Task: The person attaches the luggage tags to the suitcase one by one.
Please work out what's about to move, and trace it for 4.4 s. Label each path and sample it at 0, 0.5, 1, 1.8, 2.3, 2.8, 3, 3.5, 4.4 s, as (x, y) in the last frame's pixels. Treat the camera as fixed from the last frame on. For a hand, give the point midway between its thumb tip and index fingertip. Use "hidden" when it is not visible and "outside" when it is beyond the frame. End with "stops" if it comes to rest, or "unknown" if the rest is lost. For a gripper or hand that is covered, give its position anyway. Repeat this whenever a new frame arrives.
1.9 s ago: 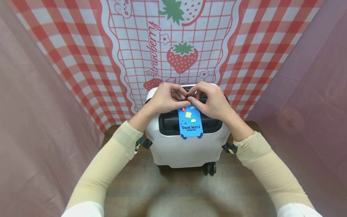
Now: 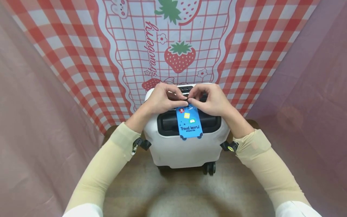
right hand: (192, 100) (192, 102) (192, 97) (192, 91) (196, 90) (198, 91) stops

